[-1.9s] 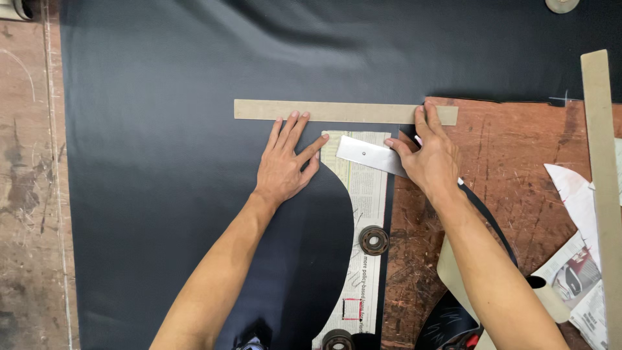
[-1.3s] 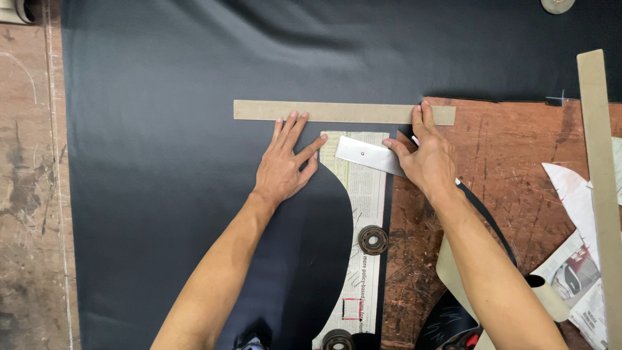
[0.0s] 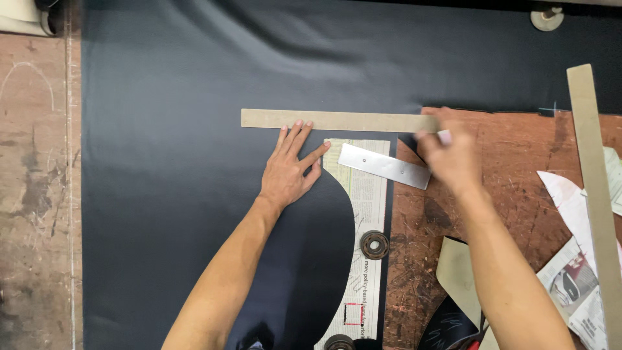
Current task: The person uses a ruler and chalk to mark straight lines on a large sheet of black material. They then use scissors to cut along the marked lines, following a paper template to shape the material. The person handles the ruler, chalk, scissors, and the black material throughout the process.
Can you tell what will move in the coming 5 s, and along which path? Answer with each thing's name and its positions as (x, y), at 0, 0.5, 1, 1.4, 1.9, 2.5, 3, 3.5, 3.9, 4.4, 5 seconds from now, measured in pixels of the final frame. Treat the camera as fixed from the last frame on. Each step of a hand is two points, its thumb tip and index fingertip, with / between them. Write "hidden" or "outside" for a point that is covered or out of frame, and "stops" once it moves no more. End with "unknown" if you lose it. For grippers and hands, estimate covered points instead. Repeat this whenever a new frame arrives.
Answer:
short tan ruler strip: (345, 121) (345, 122) (345, 127) (350, 123) (347, 125) (329, 133) (142, 134) (109, 158) stops
long tan ruler strip: (599, 206) (599, 206) (599, 206) (599, 206) (599, 206) outside (605, 252) (396, 235) (290, 231) (279, 184) (279, 184)
white chalk pencil: (444, 137) (451, 129) (352, 141) (317, 135) (578, 184) (616, 294) outside outside (307, 342) outside outside
left hand: (317, 161)/(329, 144) (314, 159)/(320, 132) (293, 151)/(310, 114) (294, 152)/(310, 112) (307, 147)/(310, 116) (284, 168)/(268, 145) (160, 202)/(132, 197) (224, 291)/(224, 273) outside/(244, 345) outside outside
right hand: (417, 133)/(426, 109) (452, 143)/(452, 126) (371, 153)/(359, 140) (337, 154)/(318, 135) (583, 207)/(589, 193) (617, 337)/outside outside outside (308, 345)/(308, 330) outside outside

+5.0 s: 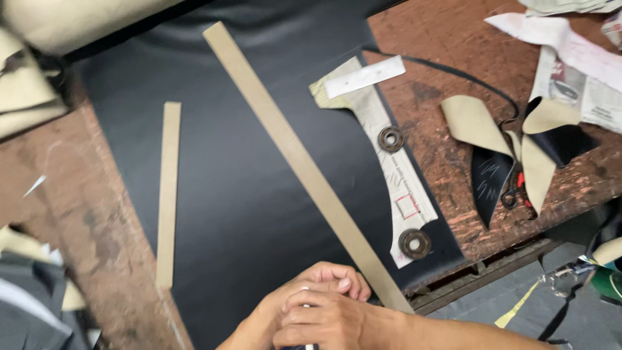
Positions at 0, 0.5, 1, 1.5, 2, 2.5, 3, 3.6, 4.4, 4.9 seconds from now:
white chalk pencil: (308, 326) (370, 65) (364, 70) (381, 48) (429, 62) (428, 68) (408, 73) (407, 94) (390, 83) (382, 75)
flat silver metal plate: (364, 77) (346, 81) (349, 82) (358, 68) (398, 67) (397, 75) (384, 88) (378, 82) (358, 92) (355, 90)
left hand: (352, 282)/(353, 295) (373, 138)/(374, 123) (362, 135)/(367, 110) (358, 115)/(356, 93) (354, 91)/(352, 64) (352, 89)/(348, 60) (345, 86)/(345, 61) (340, 80)/(337, 58) (314, 80)/(316, 70) (315, 80)/(311, 74)
right hand: outside/(279, 340) (367, 86)/(361, 63) (374, 88)/(369, 65) (375, 70)/(375, 58) (418, 75)/(419, 67) (416, 83)/(417, 75) (402, 85)/(399, 80) (406, 98)/(407, 71) (392, 85)/(381, 67) (384, 79)/(377, 61)

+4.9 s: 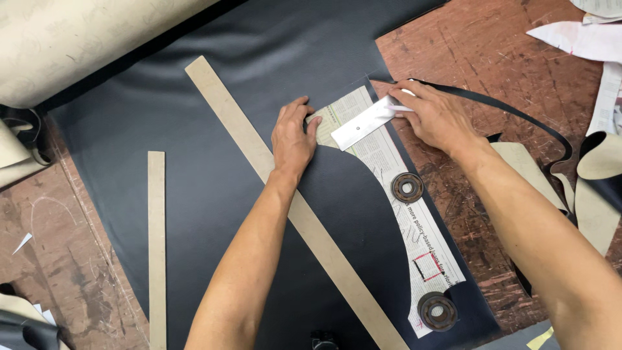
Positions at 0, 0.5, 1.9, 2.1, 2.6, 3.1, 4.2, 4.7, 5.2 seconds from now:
long tan ruler strip: (294, 204) (294, 204) (294, 204) (294, 204) (317, 247) (330, 252) (336, 252) (337, 251) (333, 247)
white chalk pencil: (400, 108) (401, 90) (438, 131) (444, 237) outside outside outside outside outside
flat silver metal plate: (369, 121) (366, 111) (347, 170) stops
left hand: (318, 119)/(313, 112) (319, 117)/(312, 119) (307, 128)/(307, 123) (299, 130)/(301, 119) (315, 238)/(285, 204) (336, 276)/(307, 208) (341, 280)/(314, 208) stops
right hand: (403, 112)/(393, 91) (396, 108)/(390, 86) (426, 135)/(432, 120) (430, 237)/(430, 231) outside outside outside outside outside

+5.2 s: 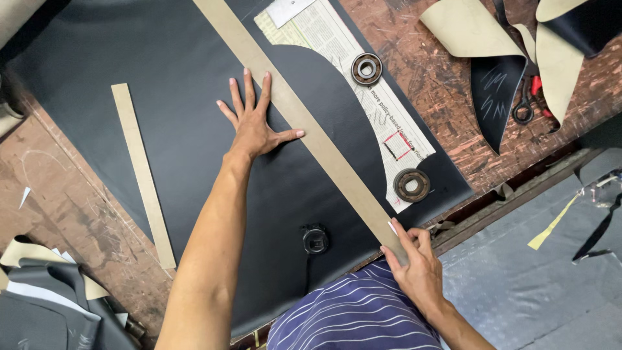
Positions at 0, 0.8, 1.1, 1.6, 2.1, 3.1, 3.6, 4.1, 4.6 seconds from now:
long tan ruler strip: (294, 111) (298, 116) (296, 115) (298, 116) (296, 116) (288, 117) (289, 123) (294, 138) (307, 151)
white chalk pencil: (394, 228) (397, 231) (394, 231) (394, 233) (397, 235) (254, 49) (301, 110) (412, 217) (386, 220)
left hand: (306, 142)/(267, 75) (305, 141)/(265, 75) (305, 140)/(265, 74) (305, 140)/(266, 74) (304, 140)/(264, 74) (298, 143)/(261, 75) (296, 146)/(259, 79) (345, 218)/(313, 159) (373, 246)/(329, 182)
right hand: (383, 252)/(393, 221) (383, 250)/(396, 223) (382, 251)/(395, 224) (382, 249)/(395, 224) (388, 250)/(398, 223) (265, 59)/(260, 49) (306, 109)/(307, 106) (404, 208)/(399, 215) (379, 217)/(374, 205)

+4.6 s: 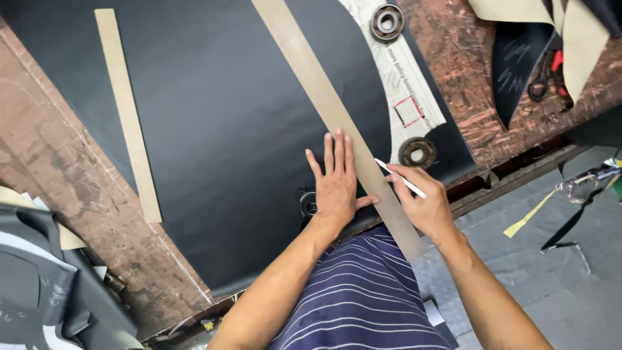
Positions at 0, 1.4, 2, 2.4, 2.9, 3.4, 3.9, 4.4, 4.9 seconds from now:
long tan ruler strip: (327, 99) (514, 30) outside (553, 2) stops
white chalk pencil: (400, 179) (601, 190) (591, 125) (482, 118) (482, 118) (480, 123) (480, 121) (484, 121) (486, 118)
left hand: (378, 205)/(344, 137) (407, 158)/(399, 129) (448, 141)/(444, 114) (449, 138)/(444, 106) stops
right hand: (395, 175)/(391, 163) (606, 168)/(583, 184) (588, 104)/(570, 92) (459, 112)/(457, 102) (459, 111)/(458, 97) (454, 114)/(454, 101) (455, 112)/(455, 101) stops

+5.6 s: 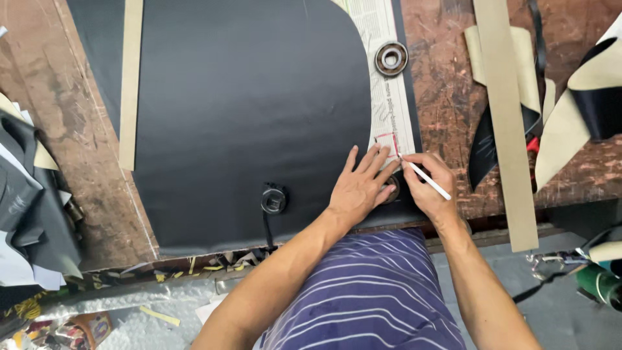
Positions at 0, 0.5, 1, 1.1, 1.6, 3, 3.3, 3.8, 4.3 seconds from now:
white chalk pencil: (428, 179) (441, 175) (425, 159) (423, 157) (423, 156) (415, 171) stops
left hand: (393, 189)/(397, 159) (391, 194)/(395, 166) (392, 193)/(395, 165) (392, 193)/(395, 164) (393, 192)/(395, 164) (361, 171)/(371, 134) (366, 178)/(373, 137) stops
right hand: (404, 163)/(405, 156) (412, 159)/(413, 153) (400, 148)/(401, 139) (399, 147)/(399, 139) (399, 145)/(399, 137) (390, 166)/(388, 158) (387, 171)/(384, 164) (385, 167)/(384, 160) (389, 170)/(387, 164)

